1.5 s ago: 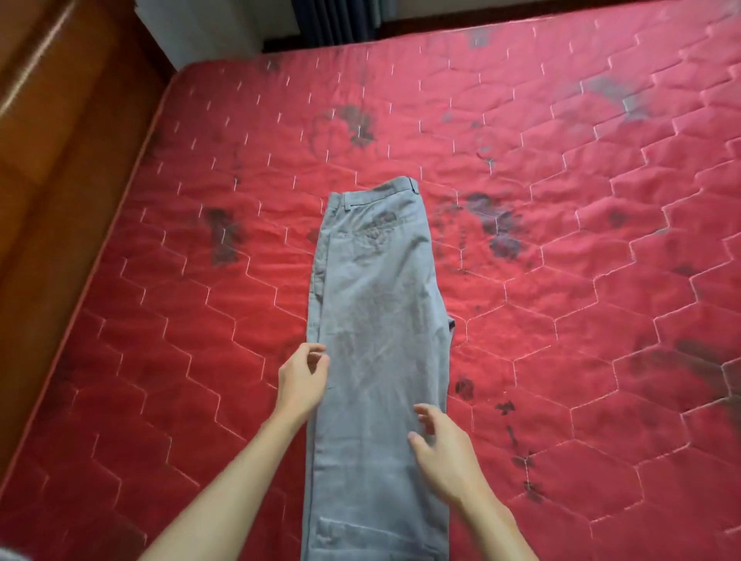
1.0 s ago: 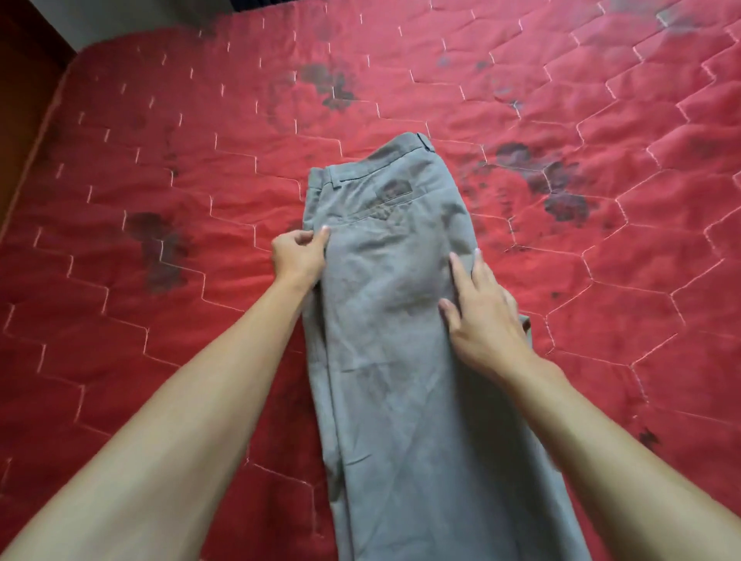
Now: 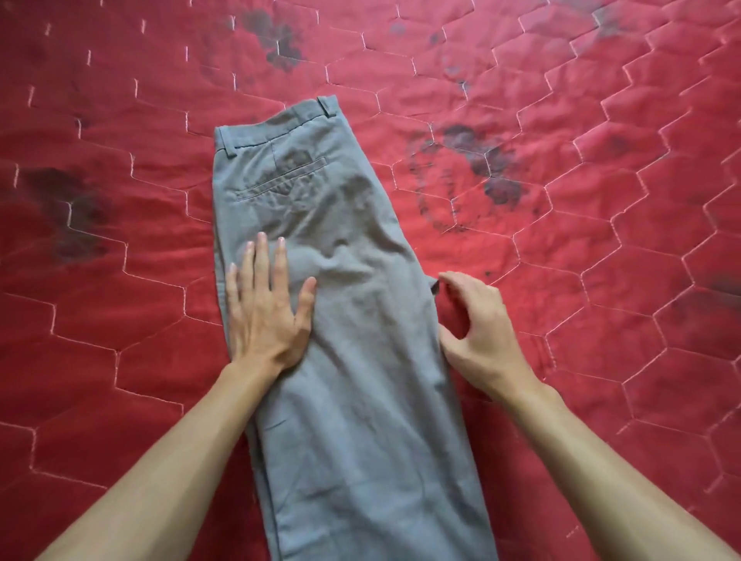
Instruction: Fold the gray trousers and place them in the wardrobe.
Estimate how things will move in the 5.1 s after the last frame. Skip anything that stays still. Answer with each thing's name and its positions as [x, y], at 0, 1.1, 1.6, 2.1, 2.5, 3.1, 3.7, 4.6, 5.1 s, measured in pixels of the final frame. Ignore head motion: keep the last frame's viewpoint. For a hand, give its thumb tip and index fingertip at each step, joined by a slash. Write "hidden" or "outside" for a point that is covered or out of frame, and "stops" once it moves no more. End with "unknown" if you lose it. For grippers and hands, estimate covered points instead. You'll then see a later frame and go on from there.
gray trousers: [353, 335] [351, 330] [356, 328] [350, 351] [369, 426] [377, 465] outside [340, 444] [342, 439]
left hand: [306, 282]/[275, 244] [307, 281]/[280, 243] [307, 282]/[281, 243] [308, 279]/[281, 241] [317, 447]/[300, 403] outside outside outside/[330, 551] outside
right hand: [439, 324]/[440, 285] [448, 296]/[443, 272] [415, 262]/[418, 263] [353, 339]/[365, 293] [416, 535]/[415, 470] outside outside outside outside

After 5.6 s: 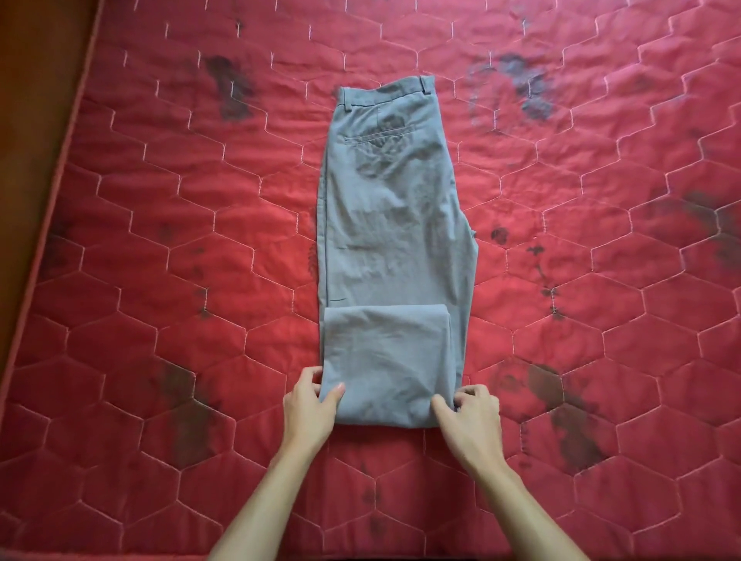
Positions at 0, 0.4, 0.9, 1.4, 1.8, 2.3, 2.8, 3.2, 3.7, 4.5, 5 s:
gray trousers: [396, 257] [396, 268] [399, 228] [394, 225] [396, 224] [395, 278] [393, 314] [396, 278] [396, 282] [399, 292] [402, 307]
left hand: [341, 388]/[328, 373] [349, 389]/[325, 382] [315, 286]/[336, 302] [377, 279]/[371, 253] [347, 277]/[313, 255] [348, 354]/[318, 342] [291, 323]/[323, 344] [370, 263]/[349, 220] [381, 265]/[374, 236] [364, 285]/[350, 311] [352, 344]/[353, 325]
right hand: [437, 400]/[443, 418] [442, 391]/[443, 401] [490, 262]/[470, 305] [395, 284]/[388, 256] [423, 287]/[451, 254] [449, 344]/[473, 339] [490, 275]/[472, 324] [438, 242]/[444, 209] [398, 260]/[408, 230] [480, 249]/[468, 268] [526, 284]/[518, 220]

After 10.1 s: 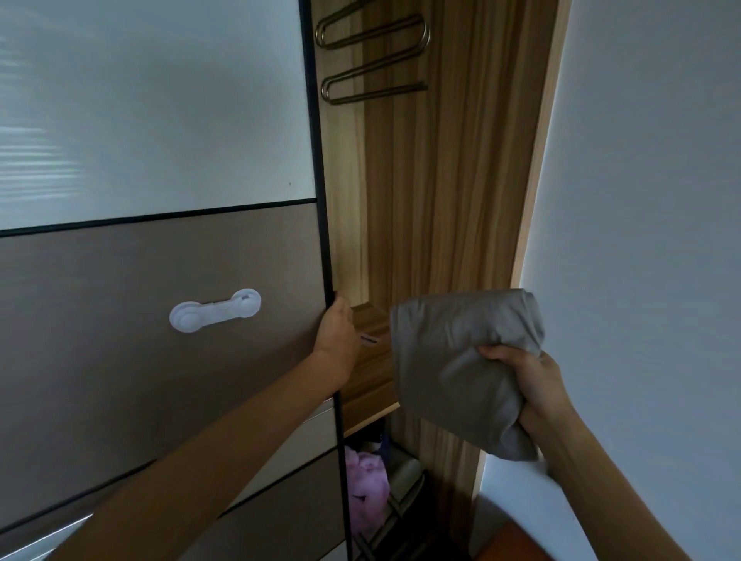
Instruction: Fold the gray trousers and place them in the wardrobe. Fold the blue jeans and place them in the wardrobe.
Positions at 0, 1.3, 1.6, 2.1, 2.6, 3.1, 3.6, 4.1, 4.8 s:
gray trousers: [465, 364] [266, 418] [212, 448] [200, 469] [189, 462] [193, 453] [193, 453] hidden hidden
sliding wardrobe door with white latch: [162, 301] outside outside outside outside outside outside outside hidden
black-edged sliding wardrobe door: hidden outside outside [24, 398] [24, 398] [24, 398] [24, 398] hidden hidden
left hand: [342, 355]/[347, 319] [93, 486]/[78, 466] [93, 500]/[84, 495] [155, 554]/[161, 496] [163, 535]/[164, 485] outside unknown
right hand: [479, 350]/[490, 342] [269, 388]/[267, 385] [226, 402]/[225, 404] [233, 481]/[236, 463] [233, 486]/[230, 459] [182, 550]/[179, 553] outside unknown

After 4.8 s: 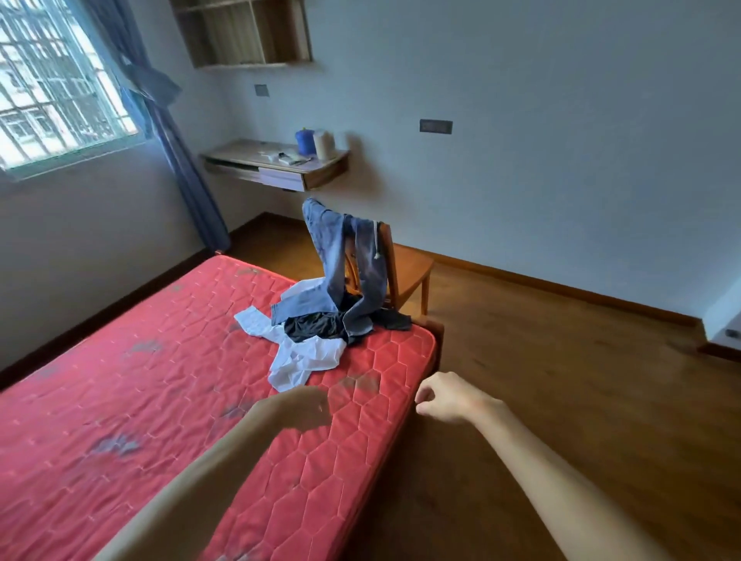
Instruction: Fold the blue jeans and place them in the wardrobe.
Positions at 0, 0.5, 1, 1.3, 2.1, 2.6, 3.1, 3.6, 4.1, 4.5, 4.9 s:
blue jeans with white drawstring: [342, 260] [342, 260] [342, 260] [342, 260] [349, 248] [334, 216] [287, 208] [269, 269] [248, 362] [213, 479] outside
left hand: [323, 415]/[325, 419] [323, 330]/[328, 334] [318, 259]/[318, 264] [335, 229]/[337, 234] [355, 211]/[355, 219] [303, 182]/[302, 186] [242, 174]/[249, 169] [203, 207]/[207, 213] [66, 317]/[60, 307] outside outside
right hand: [420, 407]/[416, 403] [384, 316]/[381, 316] [361, 244]/[366, 251] [375, 214]/[381, 220] [367, 206]/[370, 208] [334, 161]/[334, 159] [295, 119]/[290, 121] [264, 144]/[265, 157] [288, 232]/[282, 215] [224, 281]/[227, 286] [136, 395]/[120, 389]

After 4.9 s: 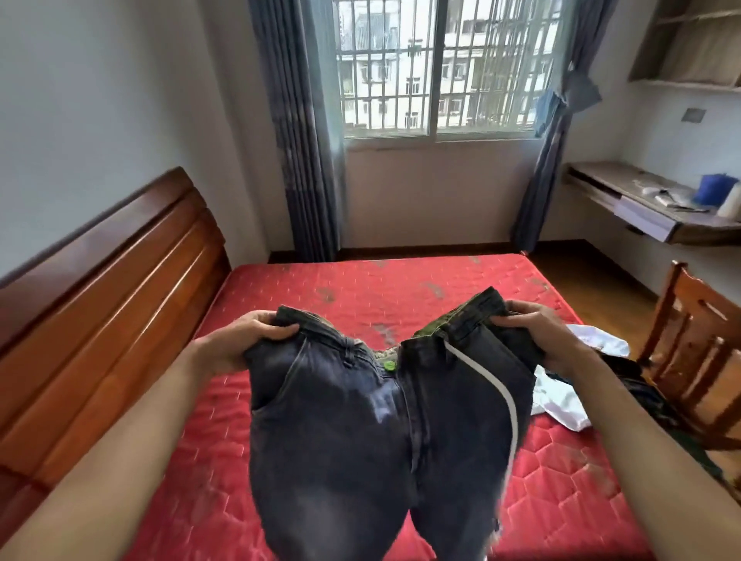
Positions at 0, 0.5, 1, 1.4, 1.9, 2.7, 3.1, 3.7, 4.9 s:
blue jeans with white drawstring: [399, 463] [364, 372] [357, 372] [357, 372] [357, 372] [355, 382] [355, 378] [352, 379] [354, 385]
left hand: [302, 337]/[310, 332] [303, 299]/[301, 294] [313, 326]/[307, 318] [331, 414]/[323, 402] [337, 464]/[328, 449] [331, 507]/[325, 499] [315, 526]/[301, 514] [312, 513]/[307, 513] [306, 557]/outside
right hand: [491, 325]/[484, 314] [407, 289]/[410, 285] [387, 323]/[393, 315] [378, 407]/[386, 396] [397, 461]/[396, 440] [421, 482]/[417, 477] [437, 490]/[438, 483] [397, 553]/[385, 539] outside

